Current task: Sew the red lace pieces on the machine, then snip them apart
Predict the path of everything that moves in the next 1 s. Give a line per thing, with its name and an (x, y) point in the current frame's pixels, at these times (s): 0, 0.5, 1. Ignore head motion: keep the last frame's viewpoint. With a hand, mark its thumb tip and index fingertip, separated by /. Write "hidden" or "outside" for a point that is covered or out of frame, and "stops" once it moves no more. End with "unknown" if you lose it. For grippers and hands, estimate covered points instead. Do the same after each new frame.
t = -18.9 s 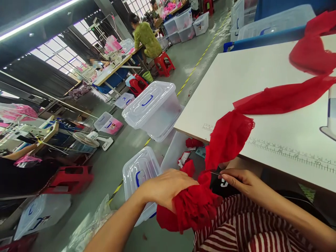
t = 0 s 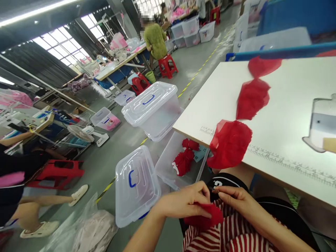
chain of sewn red lace pieces: (242, 119) (237, 116) (233, 113)
metal thread snips: (215, 191) (219, 193) (223, 195)
small bundle of red lace pieces: (205, 216) (194, 205) (186, 197)

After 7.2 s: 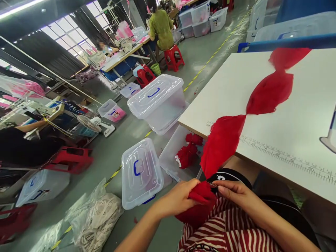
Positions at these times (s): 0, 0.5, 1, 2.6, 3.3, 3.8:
chain of sewn red lace pieces: (248, 113) (270, 93) (266, 102) (272, 105) (268, 111) (279, 88)
metal thread snips: (215, 186) (229, 188) (246, 190) (233, 187) (225, 179) hidden
small bundle of red lace pieces: (198, 203) (232, 156) (215, 176) (209, 190) (207, 208) (249, 152)
left hand: (198, 199)/(198, 197) (239, 131)/(239, 133) (213, 176)/(213, 183) (212, 186)/(210, 180) (200, 199)/(212, 194) (257, 123)/(254, 117)
right hand: (217, 186)/(208, 185) (218, 188)/(210, 195) (255, 193)/(232, 189) (241, 190)/(225, 188) (227, 179)/(215, 180) unknown

